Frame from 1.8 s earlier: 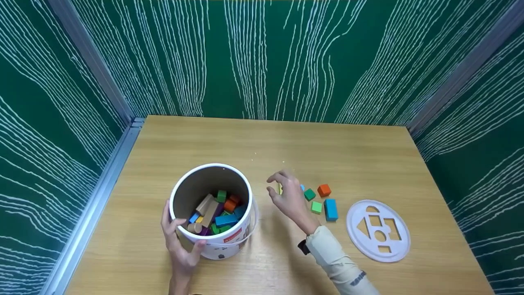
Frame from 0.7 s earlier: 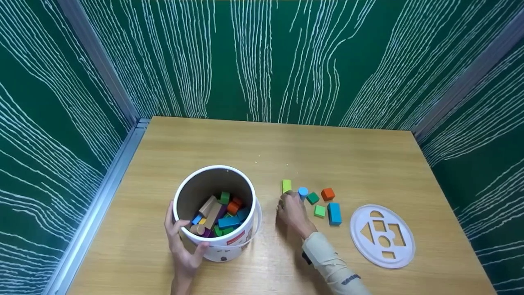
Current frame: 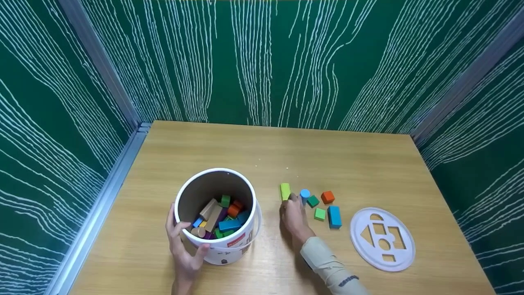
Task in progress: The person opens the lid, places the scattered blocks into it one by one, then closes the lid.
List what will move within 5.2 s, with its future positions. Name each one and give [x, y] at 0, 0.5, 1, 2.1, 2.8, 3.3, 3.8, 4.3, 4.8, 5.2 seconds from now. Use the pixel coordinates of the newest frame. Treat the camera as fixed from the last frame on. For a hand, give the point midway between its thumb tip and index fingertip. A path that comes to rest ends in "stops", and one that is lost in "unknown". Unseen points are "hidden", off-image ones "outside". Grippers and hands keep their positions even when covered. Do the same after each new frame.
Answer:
lime green long block: [286, 193] [282, 196] [280, 199] [285, 194] [282, 183] [277, 180] [266, 180] [249, 190] [242, 199] [242, 200]
right hand: [293, 204] [293, 207] [296, 207] [298, 190] [299, 179] [294, 176] [285, 178] [265, 186] [251, 194] [247, 198]

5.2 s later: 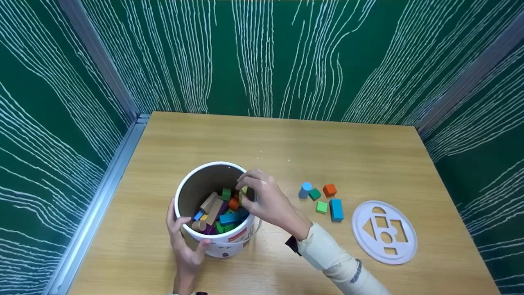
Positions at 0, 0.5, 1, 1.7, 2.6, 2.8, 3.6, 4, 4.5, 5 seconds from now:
lime green long block: [243, 195] [229, 216] stops
right hand: [249, 193] [244, 198] [250, 197] [270, 184] [290, 180] [295, 178] [307, 177] [310, 180] [312, 183] [310, 186]

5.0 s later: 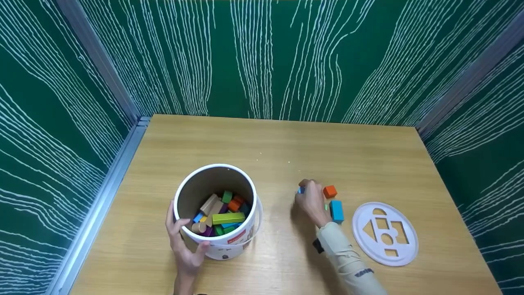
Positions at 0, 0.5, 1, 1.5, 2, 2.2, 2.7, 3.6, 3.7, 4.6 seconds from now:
light blue cylinder block: [300, 190] [299, 193] [298, 195] [298, 188] [294, 182] [291, 181] [284, 180] [259, 189] [256, 190] [245, 199]
right hand: [310, 188] [309, 188] [310, 188] [308, 181] [304, 177] [302, 176] [294, 177] [271, 188] [268, 190] [250, 199]

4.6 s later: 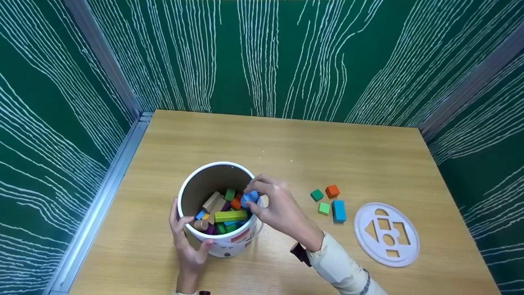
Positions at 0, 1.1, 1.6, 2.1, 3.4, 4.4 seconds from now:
light blue cylinder block: [250, 198] [240, 213] [239, 220] stops
right hand: [254, 198] [248, 201] [242, 207] [249, 206] [301, 203] [327, 206]

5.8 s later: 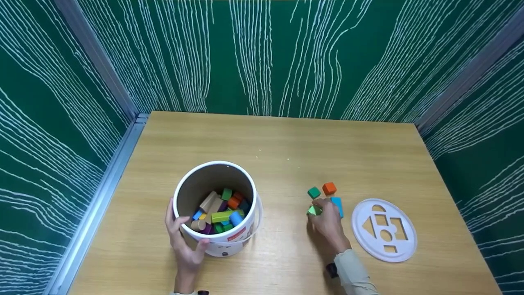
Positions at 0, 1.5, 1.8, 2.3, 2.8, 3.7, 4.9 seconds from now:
light green cube: [314, 211] [298, 188] [294, 185] [280, 182] [261, 183] [242, 208] [242, 208]
right hand: [322, 207] [304, 187] [300, 183] [285, 181] [266, 183] [250, 194] [287, 178]

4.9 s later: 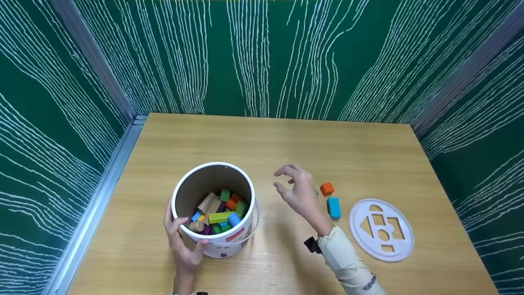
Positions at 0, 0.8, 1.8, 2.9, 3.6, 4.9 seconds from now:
dark green cube: hidden hidden [308, 196] [305, 198] [299, 187] [258, 180]
right hand: [285, 179] [308, 181] [317, 194] [314, 195] [307, 184] [264, 180]

